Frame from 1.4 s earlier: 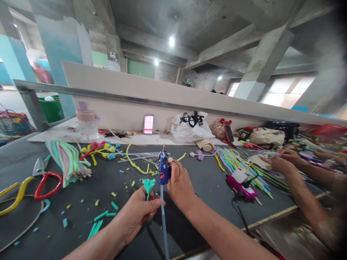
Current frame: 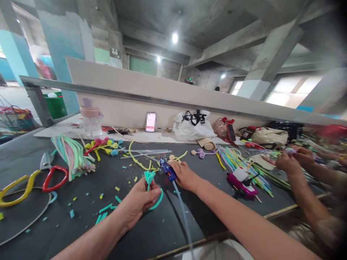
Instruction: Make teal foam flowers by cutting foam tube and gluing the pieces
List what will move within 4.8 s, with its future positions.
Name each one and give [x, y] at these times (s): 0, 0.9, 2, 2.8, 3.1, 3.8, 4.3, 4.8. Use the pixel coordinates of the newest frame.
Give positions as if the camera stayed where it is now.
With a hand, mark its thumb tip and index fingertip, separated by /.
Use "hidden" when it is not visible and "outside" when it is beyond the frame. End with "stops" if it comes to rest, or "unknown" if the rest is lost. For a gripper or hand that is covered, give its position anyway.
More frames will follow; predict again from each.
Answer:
teal flower with long stem: [149, 178] [157, 177] [158, 180] [164, 183] [163, 185] [160, 184] [142, 181] [142, 185]
short teal foam piece: hidden hidden hidden hidden hidden [169, 188] [163, 193] hidden
left hand: [162, 188]/[156, 188] [154, 179]/[158, 182] [158, 187]/[159, 197] [158, 187]/[163, 195] [162, 190]/[159, 190] [159, 187]/[155, 189] [160, 194]/[162, 195] [139, 169]/[137, 172]
right hand: [175, 177]/[168, 170] [159, 185]/[156, 181] [163, 188]/[152, 188] [166, 186]/[158, 184] [165, 190]/[161, 188] [169, 189]/[171, 193] [165, 198]/[162, 205] [176, 184]/[173, 192]

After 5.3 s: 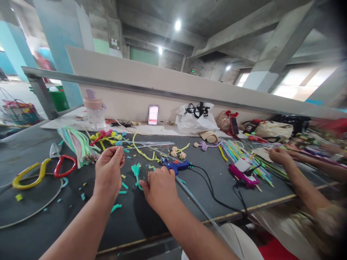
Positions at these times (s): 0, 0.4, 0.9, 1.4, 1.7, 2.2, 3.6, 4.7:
teal flower with long stem: [136, 172] [135, 168] [150, 160] [167, 171] [171, 171] [171, 170] [179, 172] [169, 177]
short teal foam piece: hidden hidden [140, 159] [157, 175] [158, 176] [159, 178] [154, 175] [163, 181]
left hand: [125, 147]/[123, 151] [125, 147]/[123, 150] [140, 154]/[138, 157] [158, 169]/[155, 171] [158, 169]/[156, 171] [158, 171]/[157, 172] [154, 168]/[150, 169] [161, 177]/[162, 179]
right hand: [142, 182]/[149, 183] [136, 174]/[143, 174] [152, 167]/[152, 171] [164, 182]/[168, 186] [164, 183]/[168, 184] [173, 171]/[167, 183] [180, 177]/[172, 179] [160, 187]/[156, 178]

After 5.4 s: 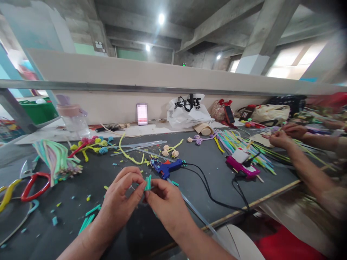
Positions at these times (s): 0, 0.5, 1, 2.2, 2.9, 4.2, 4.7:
teal flower with long stem: [148, 183] [150, 181] [151, 184] [145, 187] [151, 183] [150, 215] [149, 214]
left hand: [142, 183]/[144, 186] [142, 183]/[145, 184] [135, 187]/[137, 174] [147, 189]/[144, 186] [151, 198]/[150, 175] [144, 211]/[144, 213] [140, 209]/[139, 212]
right hand: [145, 192]/[140, 189] [150, 189]/[145, 190] [156, 192]/[149, 187] [154, 197]/[150, 189] [155, 188]/[158, 186] [153, 212]/[158, 212] [150, 210]/[158, 211]

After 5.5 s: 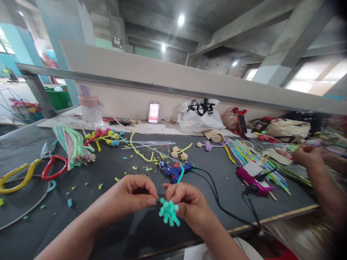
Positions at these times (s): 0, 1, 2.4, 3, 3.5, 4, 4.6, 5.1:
teal flower with long stem: [169, 212] [159, 203] [165, 185] stops
left hand: [158, 200]/[155, 203] [150, 199]/[149, 206] [157, 190]/[160, 189] [160, 189]/[160, 197] [161, 190]/[161, 193] [163, 191]/[162, 198] [161, 190]/[161, 192] [158, 185]/[157, 185]
right hand: [174, 210]/[175, 208] [165, 198]/[166, 206] [167, 190]/[170, 189] [169, 191]/[171, 189] [167, 189]/[168, 189] [169, 189]/[170, 190] [171, 192]/[167, 190] [173, 191]/[169, 191]

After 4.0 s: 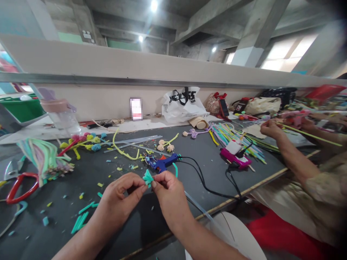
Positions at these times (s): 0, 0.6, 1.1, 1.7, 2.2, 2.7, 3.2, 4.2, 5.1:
teal flower with long stem: [148, 178] [147, 179] [147, 180] [146, 182] [146, 183] [143, 187] [150, 185] [151, 173] [150, 170]
left hand: [145, 186]/[144, 192] [143, 185]/[143, 187] [139, 181]/[139, 181] [142, 184]/[142, 191] [139, 184]/[139, 186] [141, 185]/[137, 193] [147, 193]/[151, 169] [153, 177]/[148, 190] [149, 171]/[148, 183]
right hand: [152, 182]/[153, 183] [155, 184]/[151, 183] [156, 184]/[152, 184] [156, 185]/[150, 189] [157, 185]/[150, 190] [156, 188]/[145, 193] [153, 187]/[159, 185] [159, 176]/[157, 172] [159, 174]/[159, 178]

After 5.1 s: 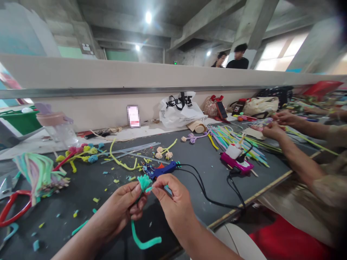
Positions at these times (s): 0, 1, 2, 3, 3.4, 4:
teal flower with long stem: [145, 183] [140, 179] [123, 170] [121, 170] [119, 169] [114, 167]
left hand: [144, 185]/[144, 197] [142, 181]/[142, 193] [123, 172]/[124, 183] [120, 173]/[123, 184] [118, 172]/[120, 183] [115, 168]/[117, 180]
right hand: [154, 187]/[154, 192] [152, 188]/[153, 195] [148, 196]/[144, 202] [156, 189]/[165, 203] [145, 192]/[148, 201] [150, 205]/[138, 204]

